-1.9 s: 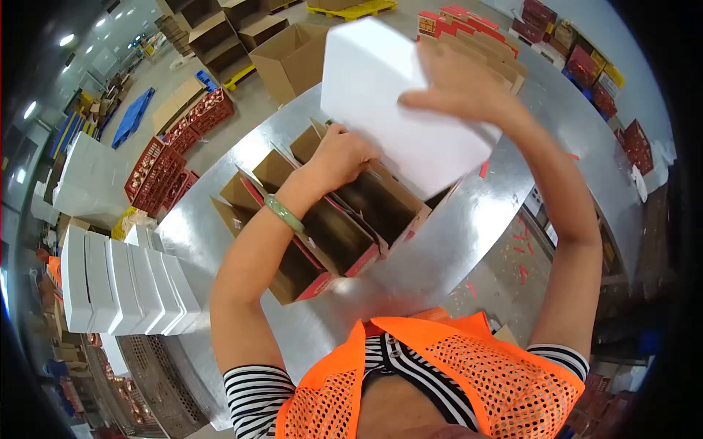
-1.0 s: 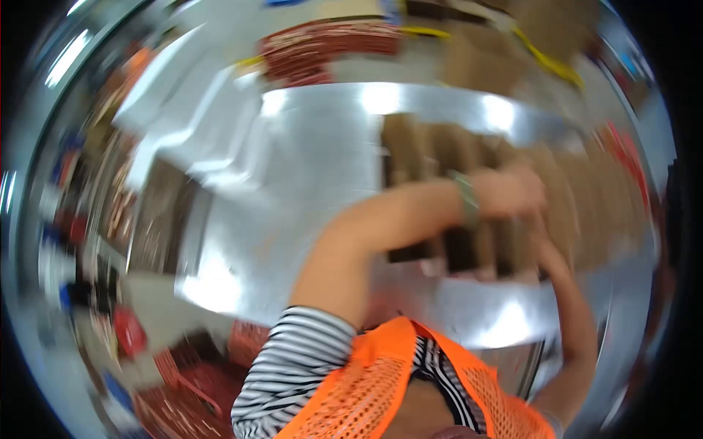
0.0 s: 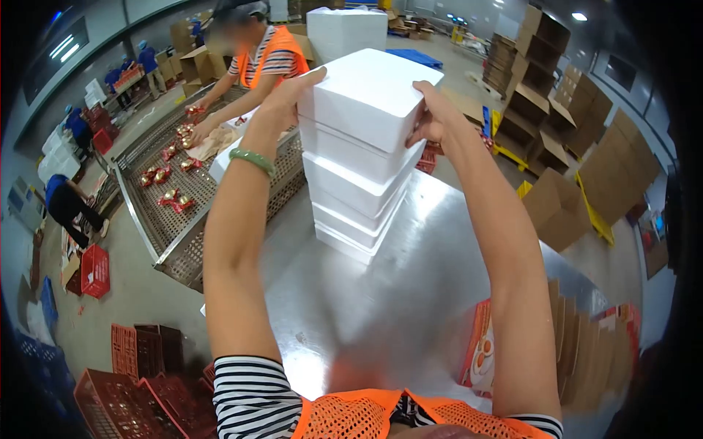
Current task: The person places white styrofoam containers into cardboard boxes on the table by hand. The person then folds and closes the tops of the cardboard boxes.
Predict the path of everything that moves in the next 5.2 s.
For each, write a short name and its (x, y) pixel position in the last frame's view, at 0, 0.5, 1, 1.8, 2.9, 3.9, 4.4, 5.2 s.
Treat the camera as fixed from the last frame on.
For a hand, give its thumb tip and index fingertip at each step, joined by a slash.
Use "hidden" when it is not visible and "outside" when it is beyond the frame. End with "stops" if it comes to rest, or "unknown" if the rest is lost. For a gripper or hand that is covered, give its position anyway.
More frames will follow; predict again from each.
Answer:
white styrofoam container: (368, 93) (495, 227) (617, 355) (591, 353) hidden hidden hidden hidden
white styrofoam container: (357, 148) (357, 148) (357, 148) (357, 148) (357, 148) (399, 193) (616, 350) (570, 353)
red and white cardboard box: (566, 340) (566, 340) (566, 340) (566, 340) (570, 362) (578, 361) stops
red and white cardboard box: (549, 340) (549, 340) (549, 340) (546, 371) (525, 403) stops
red and white cardboard box: (483, 346) (483, 346) (483, 346) (483, 346) (483, 346) (483, 346) (504, 358) (495, 344)
left hand: (327, 66)/(327, 83) (449, 182)/(456, 184) (644, 300)/(635, 285) (554, 360)/(556, 363) (528, 264)/(537, 249) (338, 183)/(346, 181) (574, 336)/(577, 314) (527, 337)/(530, 346)
right hand: (415, 79)/(418, 103) (565, 245)/(557, 198) unknown

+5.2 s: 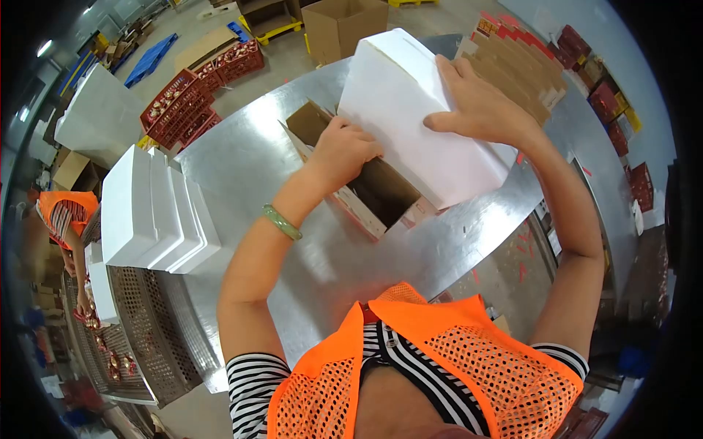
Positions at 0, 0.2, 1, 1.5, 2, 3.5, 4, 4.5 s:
white styrofoam container: (423, 119) (427, 119) (438, 122) (390, 135) hidden hidden hidden hidden
white styrofoam container: (130, 206) (130, 206) (130, 206) (130, 206) (130, 206) (369, 130) (389, 145) (394, 150)
red and white cardboard box: (434, 209) (434, 209) (434, 209) (406, 154) (403, 159) (412, 163) stops
red and white cardboard box: (362, 181) (364, 180) (362, 179) (364, 179) (314, 184) (321, 236) (363, 263) (363, 243)
left hand: (361, 155)/(374, 158) (364, 153)/(379, 157) (372, 160)/(384, 163) (376, 165)/(388, 163) (278, 178)/(274, 151) (289, 276)/(289, 275) (328, 223)/(319, 213) (346, 214)/(342, 211)
right hand: (434, 122)/(445, 63) (440, 123)/(446, 59) (458, 136)/(454, 68) (403, 162)/(397, 123) (417, 157)/(401, 139) (430, 67)/(418, 67) (470, 75)/(452, 69) (429, 95)/(417, 77)

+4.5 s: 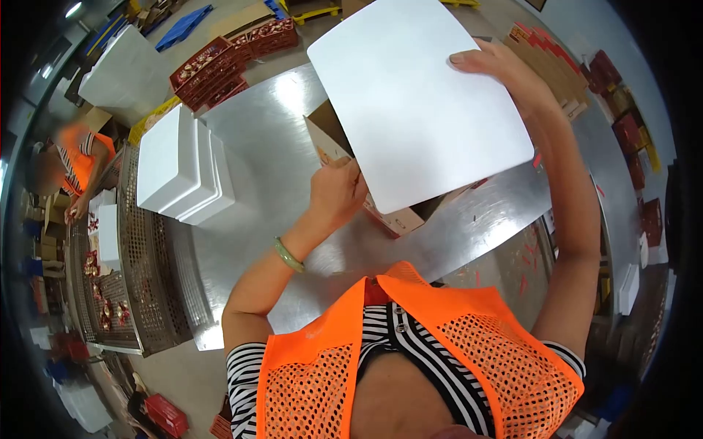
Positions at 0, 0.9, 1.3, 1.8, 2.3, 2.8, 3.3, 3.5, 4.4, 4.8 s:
white styrofoam container: (420, 104) (368, 148) (367, 172) (403, 172) hidden hidden hidden hidden hidden hidden
red and white cardboard box: (379, 203) (373, 202) (375, 181) (396, 167) (407, 170) stops
red and white cardboard box: hidden hidden hidden hidden (535, 65) (535, 65) (538, 71) (555, 94) (554, 139) (559, 139)
left hand: (366, 172)/(362, 170) (374, 197)/(372, 182) (374, 202)/(374, 192) (367, 209)/(358, 183) (484, 231)/(489, 211) (532, 210)/(534, 200) (577, 153)/(575, 135) (586, 140)/(583, 117) (585, 142)/(578, 142) (595, 148)/(596, 141)
right hand: (453, 63)/(445, 54) (391, 175)/(385, 122) (373, 186)/(367, 151) (428, 220)/(414, 203) (579, 196)/(577, 191) (587, 112)/(589, 100) (576, 97)/(577, 96) (591, 115)/(590, 114) (603, 131)/(596, 130) (598, 146)/(600, 139)

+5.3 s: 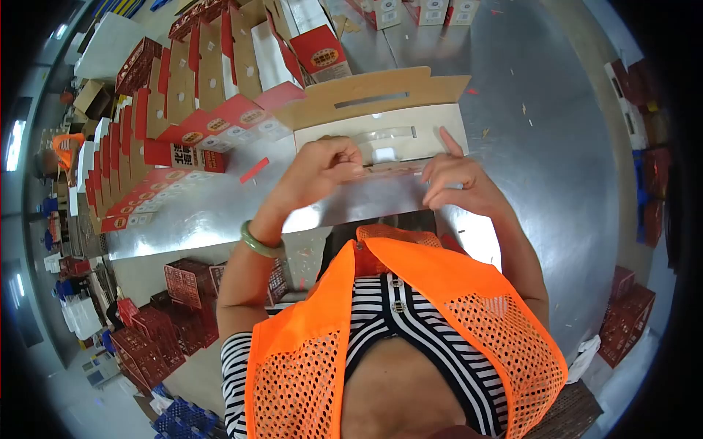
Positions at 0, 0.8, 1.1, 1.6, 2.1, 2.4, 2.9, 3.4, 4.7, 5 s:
red and white cardboard box: (379, 132) (380, 135) (380, 134) (367, 141) (375, 139) (376, 136) (382, 135) (382, 139) (478, 29) (481, 45)
red and white cardboard box: (313, 38) (313, 38) (313, 38) (313, 38) (313, 38) (313, 38) (313, 38) (313, 38) (344, 26) (406, 146)
left hand: (352, 174)/(351, 162) (366, 139)/(360, 108) (366, 152)/(371, 127) (365, 172)/(373, 152) (345, 167)/(352, 131) (345, 171)/(358, 135) (370, 178)/(368, 120) (376, 183)/(361, 118) (354, 67)/(350, 70) (337, 176)/(320, 153)
right hand: (431, 191)/(438, 195) (363, 94)/(360, 75) (388, 88)/(415, 72) (407, 153)/(388, 126) (400, 157)/(382, 132) (404, 159)/(385, 135) (397, 173)/(383, 150) (395, 178)/(385, 161) (463, 67)/(469, 41) (488, 136)/(496, 110)

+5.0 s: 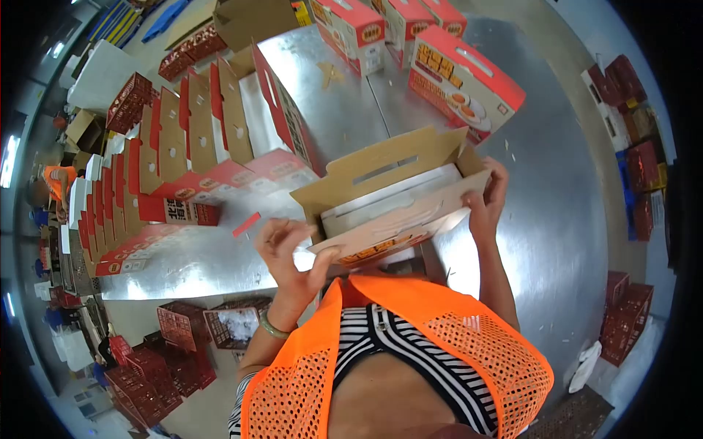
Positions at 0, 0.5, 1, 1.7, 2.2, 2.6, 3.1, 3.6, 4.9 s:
red and white cardboard box: (393, 203) (399, 228) (380, 216) (372, 213) (356, 219) (362, 226) (360, 230) (377, 224) (378, 223)
left hand: (330, 243)/(313, 223) (348, 281)/(339, 259) (308, 250)/(312, 240) (351, 247)/(354, 240) (371, 247)/(361, 205) (356, 211)/(354, 177) (366, 246)/(363, 224) (344, 255)/(343, 230) (369, 254)/(355, 194)
right hand: (472, 187)/(479, 160) (480, 223)/(480, 185) (443, 244)/(441, 229) (405, 247)/(399, 242) (392, 226)/(390, 205) (364, 178)/(367, 156) (387, 234)/(379, 218) (387, 243)/(372, 217) (382, 248)/(376, 231)

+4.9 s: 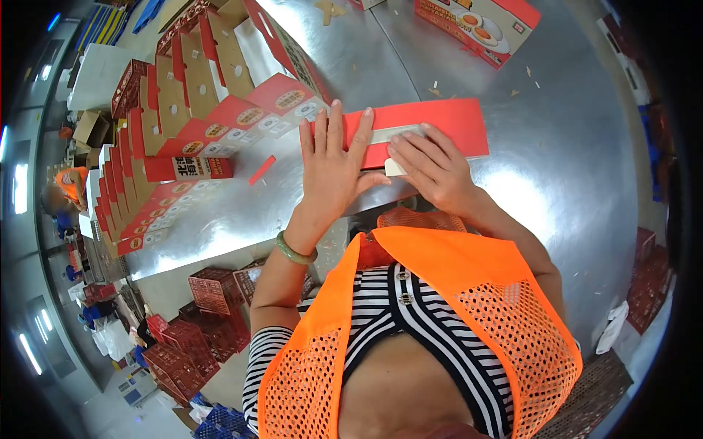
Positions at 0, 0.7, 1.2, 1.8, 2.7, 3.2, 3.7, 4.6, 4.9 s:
red and white cardboard box: (395, 134) (387, 137) (399, 103) (472, 28) stops
red and white cardboard box: (275, 60) (275, 60) (275, 60) (275, 60) (419, 94) (385, 124) (382, 119) (387, 113) (386, 133)
left hand: (392, 179)/(368, 112) (396, 185)/(387, 111) (379, 127)/(335, 76) (253, 66)/(231, 50) (337, 164)/(334, 153) (320, 155)/(298, 143) (356, 193)/(350, 186) (365, 132)/(340, 89) (370, 151)/(361, 123)
right hand: (406, 171)/(396, 150) (406, 183)/(394, 167) (457, 120)/(417, 81) (292, 120)/(270, 100) (493, 124)/(500, 83) (452, 126)/(443, 110) (432, 165)/(431, 162) (390, 54)/(423, 34) (388, 108)/(389, 103)

